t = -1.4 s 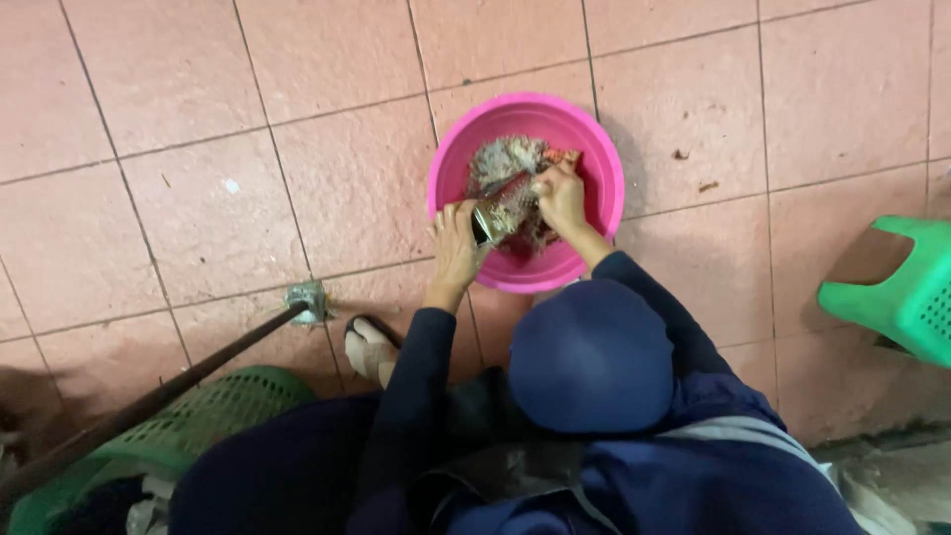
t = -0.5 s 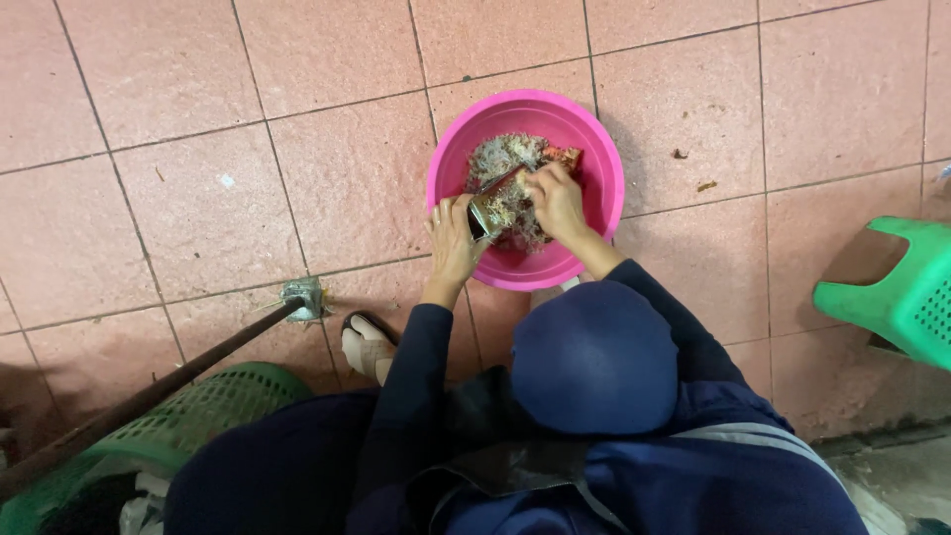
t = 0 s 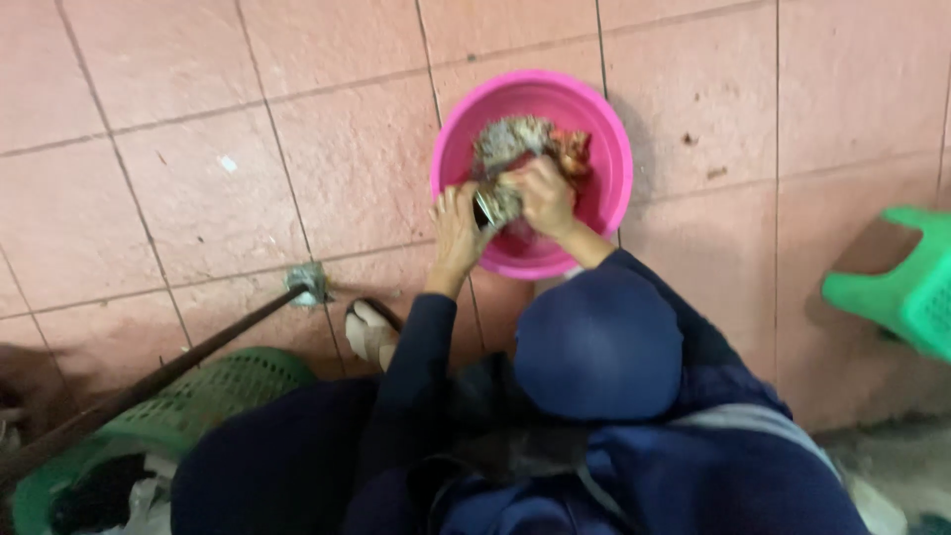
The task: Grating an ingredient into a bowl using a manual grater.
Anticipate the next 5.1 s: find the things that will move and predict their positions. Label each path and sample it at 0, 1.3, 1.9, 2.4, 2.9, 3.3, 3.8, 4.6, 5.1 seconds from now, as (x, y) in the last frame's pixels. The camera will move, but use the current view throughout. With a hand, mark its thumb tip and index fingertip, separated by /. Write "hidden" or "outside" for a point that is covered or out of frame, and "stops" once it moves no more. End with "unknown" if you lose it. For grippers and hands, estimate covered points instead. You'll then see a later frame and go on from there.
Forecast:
pale peeled root piece: (508, 183) (528, 167) (522, 177) (527, 172) (511, 194) (509, 187) (505, 195) (524, 187) (506, 203)
right hand: (512, 177)/(510, 179) (529, 171)/(533, 170) (526, 177)/(529, 181) (530, 172)/(532, 173) (513, 194)/(514, 201) (516, 181)/(517, 191) (506, 192)/(501, 193) (531, 172)/(531, 177) (499, 191)/(502, 198)

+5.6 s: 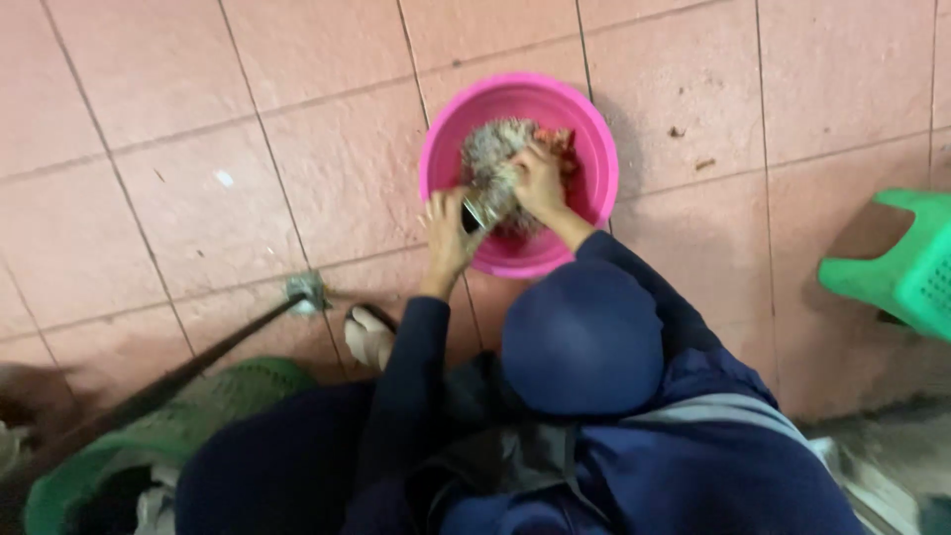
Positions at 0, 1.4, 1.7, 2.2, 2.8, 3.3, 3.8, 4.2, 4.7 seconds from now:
pale peeled root piece: (511, 172) (503, 194) (510, 191) (528, 174) (510, 175) (517, 168) (503, 187) (526, 174) (547, 177)
right hand: (510, 162)/(514, 168) (503, 186)/(502, 193) (507, 186)/(506, 189) (532, 173)/(532, 175) (516, 174)/(510, 171) (523, 165)/(521, 167) (509, 184)/(509, 186) (526, 181)/(522, 169) (552, 198)/(545, 161)

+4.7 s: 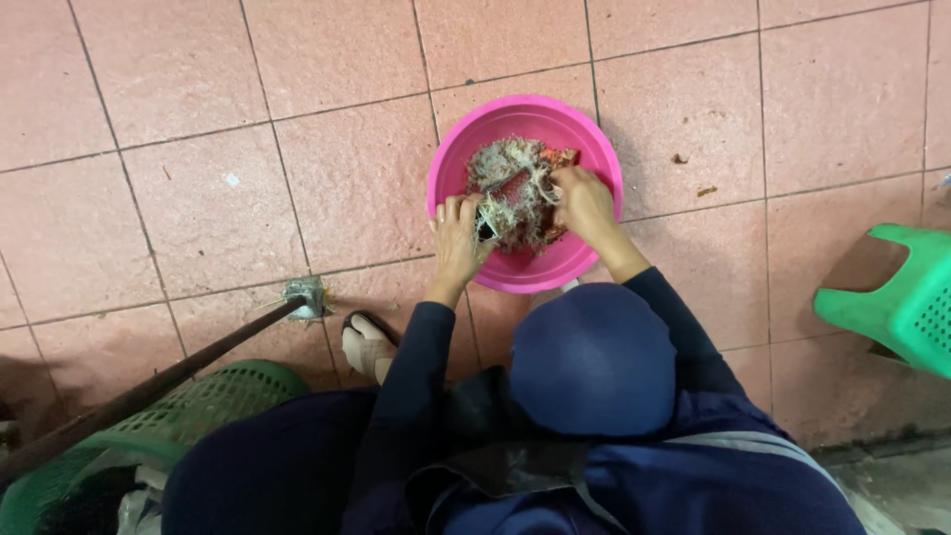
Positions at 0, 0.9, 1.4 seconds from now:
right hand: (560, 214)/(555, 177) (554, 187)/(551, 178) (555, 211)/(550, 206)

